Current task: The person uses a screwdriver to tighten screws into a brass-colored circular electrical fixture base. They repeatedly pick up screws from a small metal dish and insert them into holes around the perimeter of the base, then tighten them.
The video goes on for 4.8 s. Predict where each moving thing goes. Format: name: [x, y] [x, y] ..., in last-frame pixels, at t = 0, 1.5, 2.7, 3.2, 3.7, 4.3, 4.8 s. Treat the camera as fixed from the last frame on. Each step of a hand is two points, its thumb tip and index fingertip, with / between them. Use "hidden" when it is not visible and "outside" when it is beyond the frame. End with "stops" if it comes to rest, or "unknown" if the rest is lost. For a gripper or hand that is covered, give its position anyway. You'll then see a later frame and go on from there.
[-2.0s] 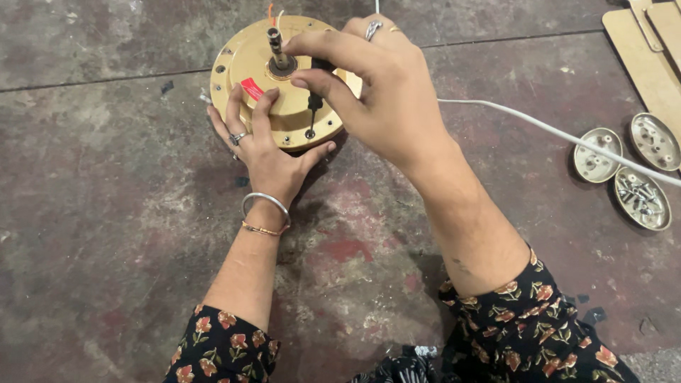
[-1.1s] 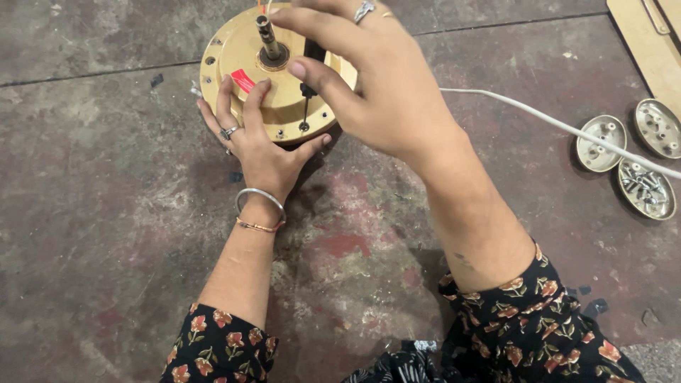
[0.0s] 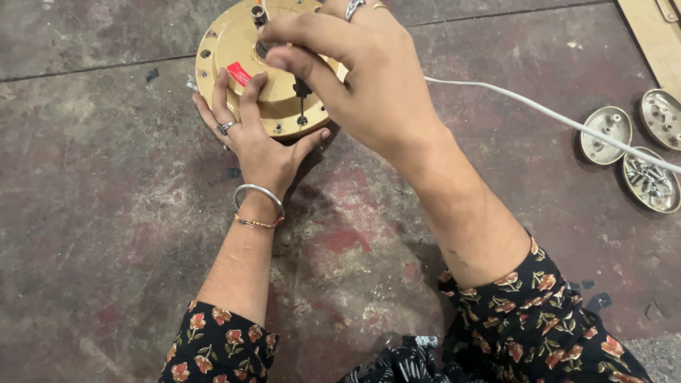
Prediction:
black-handled screwdriver: [301, 81] [292, 80] [300, 88] [296, 68] [287, 92] [284, 75] [288, 72]
right hand: [282, 57]/[277, 34] [291, 58]/[274, 42] [293, 74]/[266, 44] [293, 47]/[274, 1] [281, 75]/[245, 36] [285, 75]/[252, 32] [298, 72]/[248, 22]

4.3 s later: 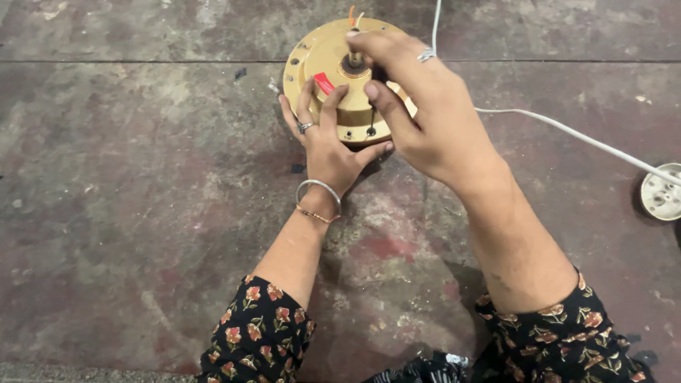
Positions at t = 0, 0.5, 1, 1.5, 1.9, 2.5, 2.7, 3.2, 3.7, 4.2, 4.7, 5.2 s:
black-handled screwdriver: [377, 89] [381, 87] [389, 89] [394, 92] [396, 91] [400, 91] [397, 90] [382, 91] [391, 88] [393, 98] [379, 94] [386, 101]
left hand: [395, 147]/[343, 87] [395, 144]/[343, 86] [391, 143]/[341, 86] [394, 141]/[344, 85] [396, 142]/[342, 85] [394, 142]/[351, 90] [390, 137]/[370, 109] [373, 125]/[370, 115] [383, 130]/[372, 114] [377, 124]/[371, 119] [372, 126]/[373, 112] [376, 125]/[368, 116]
right hand: [375, 89]/[361, 51] [386, 88]/[361, 43] [388, 73]/[382, 43] [384, 71]/[381, 47] [381, 75]/[383, 35] [388, 72]/[396, 41] [402, 73]/[390, 49] [398, 73]/[392, 54] [379, 74]/[413, 58] [373, 93]/[399, 56] [401, 79]/[391, 52] [374, 94]/[412, 78]

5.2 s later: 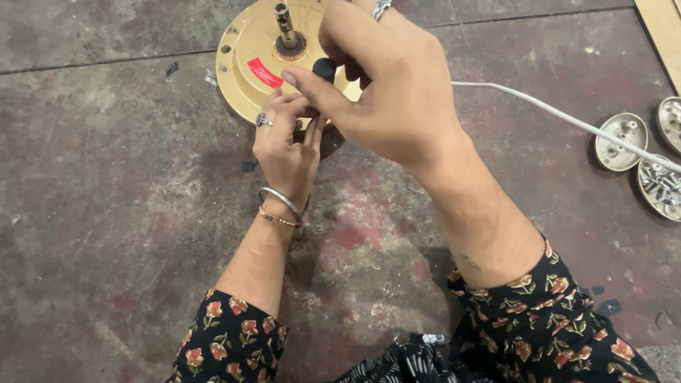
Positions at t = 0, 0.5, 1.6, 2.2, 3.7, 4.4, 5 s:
black-handled screwdriver: [322, 83] [322, 81] [323, 78] [313, 74] [318, 70] [311, 73] [324, 77]
right hand: [298, 76]/[335, 54] [297, 85]/[303, 46] [282, 92]/[338, 50] [316, 68]/[298, 38] [293, 73]/[326, 44] [320, 71]/[292, 30] [300, 86]/[312, 37]

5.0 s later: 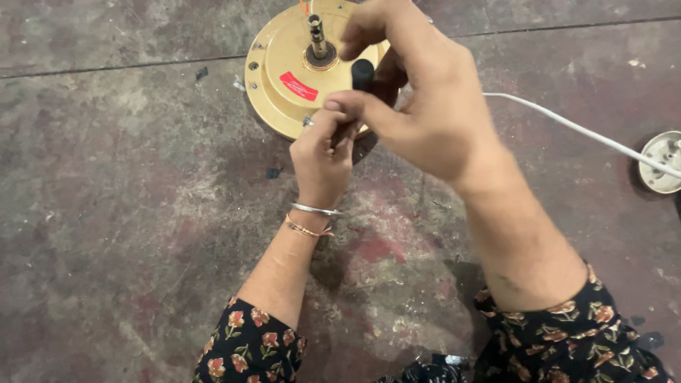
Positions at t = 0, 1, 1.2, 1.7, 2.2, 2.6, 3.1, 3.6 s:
black-handled screwdriver: [361, 85] [351, 65] [356, 66] [361, 80] stops
right hand: [341, 94]/[359, 47] [374, 67]/[381, 33] [376, 54]/[385, 31] [341, 71]/[375, 46] [369, 72]/[350, 29] [349, 82]/[377, 45] [368, 78]/[355, 47] [337, 82]/[387, 57]

